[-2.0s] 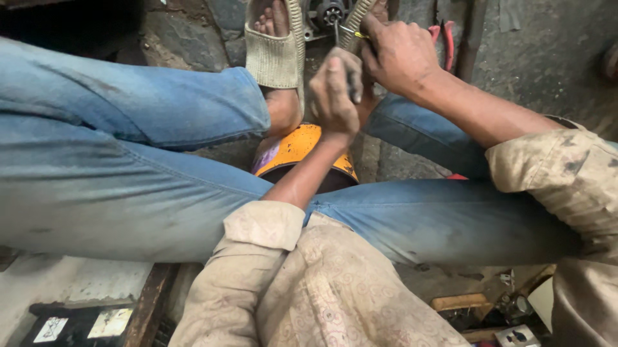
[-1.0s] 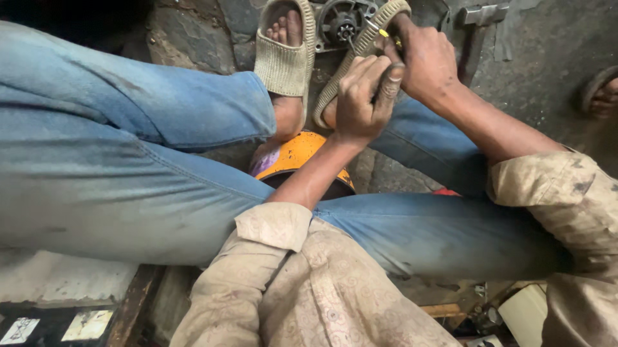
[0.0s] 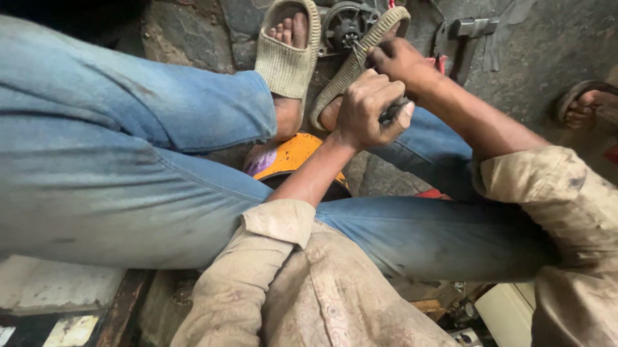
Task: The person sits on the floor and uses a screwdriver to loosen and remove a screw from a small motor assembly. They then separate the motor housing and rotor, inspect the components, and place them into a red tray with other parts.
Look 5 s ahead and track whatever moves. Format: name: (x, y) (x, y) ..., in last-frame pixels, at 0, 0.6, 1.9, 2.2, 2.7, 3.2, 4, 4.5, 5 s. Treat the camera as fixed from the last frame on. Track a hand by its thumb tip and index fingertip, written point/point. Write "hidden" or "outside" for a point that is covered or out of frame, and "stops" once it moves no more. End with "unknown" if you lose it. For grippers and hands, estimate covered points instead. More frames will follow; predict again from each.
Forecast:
green-handled screwdriver: (372, 82) (364, 83) (366, 83) (361, 78) (360, 80) (364, 80) (359, 82) (359, 84) (363, 86)
small yellow-handled screwdriver: (371, 54) (363, 49) (366, 45) (364, 45) (364, 43) (363, 42) (370, 34) (372, 29) (373, 25)
left hand: (412, 105)/(394, 103) (398, 108)/(395, 97) (396, 112)/(386, 109) (394, 110)/(386, 103) (390, 107)/(386, 102) (396, 109)/(385, 106) (386, 122)/(378, 107) (389, 111)/(372, 111) (394, 116)/(378, 111)
right hand: (369, 49)/(369, 47) (362, 47)/(358, 58) (357, 43)/(360, 39) (357, 44)/(354, 36) (359, 60)/(364, 55) (354, 42)/(362, 42) (368, 32)/(371, 30) unknown

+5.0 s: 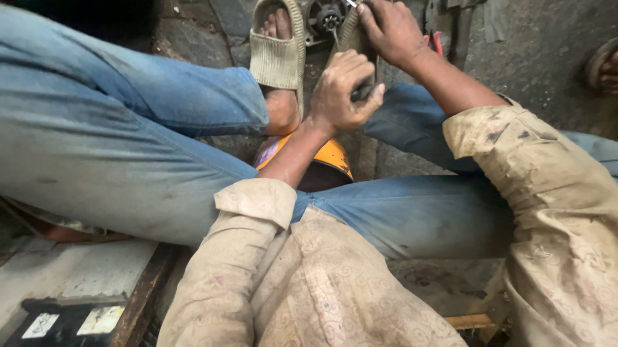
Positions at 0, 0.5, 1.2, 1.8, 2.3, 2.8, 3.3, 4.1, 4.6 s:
green-handled screwdriver: (346, 62) (344, 50) (335, 54) (336, 52) (340, 61) stops
small yellow-handled screwdriver: (358, 8) (356, 9) (349, 45) (350, 38) (349, 40) (348, 36) (349, 36) (352, 35) (330, 19)
left hand: (382, 89)/(364, 85) (380, 58)/(367, 67) (354, 69)/(352, 71) (354, 64)/(349, 74) (363, 84)/(359, 84) (357, 89)/(348, 86) (356, 90)/(352, 84) (366, 91)/(355, 88) (366, 86)/(355, 83)
right hand: (356, 4)/outside (357, 10)/(360, 5) (346, 41)/(352, 44) (349, 35)/(351, 32) (352, 37)/(356, 46) (344, 28)/(369, 2) (336, 23)/(343, 34) (346, 32)/(353, 31) (339, 37)/(326, 3)

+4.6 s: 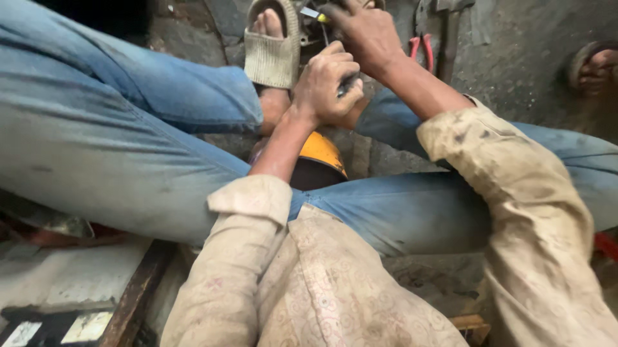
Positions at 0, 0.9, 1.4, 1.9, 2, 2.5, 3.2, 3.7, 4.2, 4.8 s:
green-handled screwdriver: (332, 56) (278, 58) (304, 39) (298, 44) (299, 48) (306, 63) (322, 52) (327, 49) (326, 55) (327, 61)
small yellow-handled screwdriver: (323, 18) (353, 29) (369, 35) (357, 40) (356, 40) (355, 38) (347, 45) (337, 61) (342, 69) (347, 71)
metal motor assembly with gear: (315, 19) (323, 35) stops
left hand: (359, 84)/(348, 81) (277, 49)/(289, 71) (304, 15)/(309, 31) (296, 24)/(305, 44) (293, 26)/(303, 45) (298, 49)/(310, 63) (325, 51)/(323, 77) (347, 60)/(345, 63) (342, 70)/(340, 62) (344, 71)/(351, 84)
right hand: (331, 36)/(319, 2) (315, 42)/(324, 12) (373, 36)/(385, 35) (362, 43)/(371, 41) (362, 44)/(371, 44) (361, 39)/(368, 41) (352, 53)/(364, 41) (341, 67)/(349, 62) (347, 71)/(354, 70) (350, 65)/(343, 77)

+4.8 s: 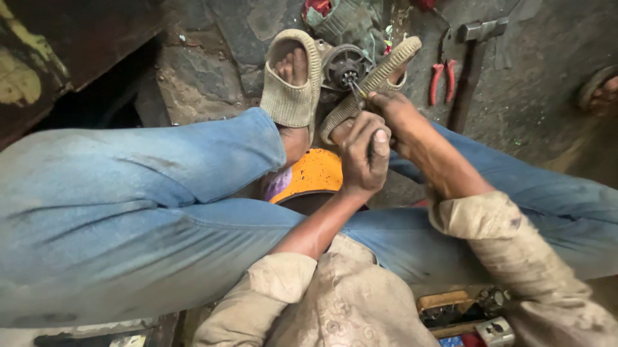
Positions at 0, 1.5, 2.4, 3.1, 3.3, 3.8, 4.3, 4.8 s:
green-handled screwdriver: (363, 116) (361, 109) (356, 108) (356, 105) (358, 105) stops
small yellow-handled screwdriver: (368, 98) (385, 76) (359, 97) (358, 92) stops
left hand: (384, 132)/(385, 136) (371, 105)/(374, 119) (362, 120)/(358, 132) (368, 118)/(362, 133) (370, 118)/(362, 131) (374, 120)/(364, 131) (370, 118)/(364, 130) (372, 125)/(364, 133)
right hand: (372, 93)/(364, 104) (390, 75)/(386, 92) (360, 94)/(361, 114) (356, 84)/(362, 90) (359, 87)/(360, 95) (347, 84)/(354, 85) (357, 87)/(362, 83) (354, 88)/(358, 105)

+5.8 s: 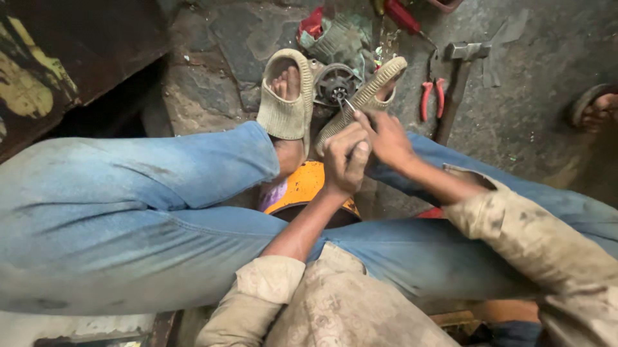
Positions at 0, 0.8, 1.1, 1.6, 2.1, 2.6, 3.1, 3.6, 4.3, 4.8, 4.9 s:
green-handled screwdriver: (347, 125) (343, 127) (349, 129) (346, 117) (338, 125) (333, 131) (333, 127) (337, 115) stops
left hand: (368, 142)/(359, 151) (337, 141)/(344, 154) (354, 154)/(356, 148) (344, 124)/(351, 123) (331, 125)/(332, 135) (324, 126)/(329, 137) (324, 117)/(329, 129) (330, 99)/(334, 116) (328, 94)/(339, 108) (332, 95)/(336, 111) (330, 97)/(335, 114)
right hand: (357, 115)/(362, 108) (368, 122)/(363, 140) (370, 119)/(370, 122) (364, 121)/(369, 105) (368, 114)/(377, 98) (366, 116)/(372, 103) (366, 118)/(382, 95) (356, 123)/(366, 115) (354, 121)/(356, 115) (356, 99)/(364, 88) (354, 101)/(359, 93)

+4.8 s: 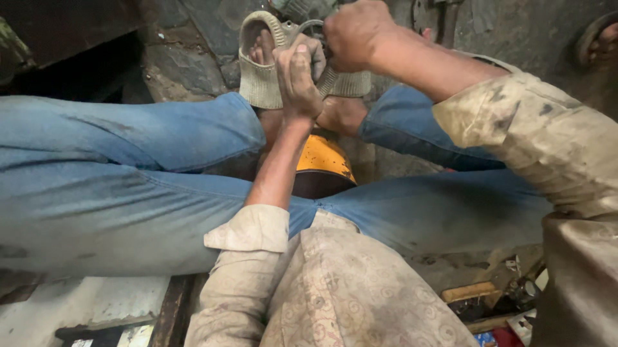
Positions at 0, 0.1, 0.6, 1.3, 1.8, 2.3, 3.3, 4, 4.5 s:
green-handled screwdriver: (309, 64) (310, 65) (306, 61) (306, 71) (300, 20) (275, 54) outside outside outside
small yellow-handled screwdriver: hidden hidden hidden (342, 51) (324, 65) (323, 66) hidden hidden hidden
metal motor assembly with gear: (313, 33) (313, 33) (313, 33) (313, 33) (313, 33) (313, 33) (313, 33) (313, 33) (327, 40)
left hand: (302, 45)/(312, 67) (300, 47)/(311, 70) (299, 50)/(308, 73) (295, 51)/(305, 59) (299, 26)/(309, 2) (301, 48)/(314, 33) outside outside (318, 71)/outside
right hand: (337, 59)/(344, 47) (336, 61)/(340, 53) (328, 47)/(339, 34) (337, 59)/(350, 49) (322, 70)/(334, 73) (319, 73)/(328, 71) (344, 21)/outside (316, 16)/outside outside

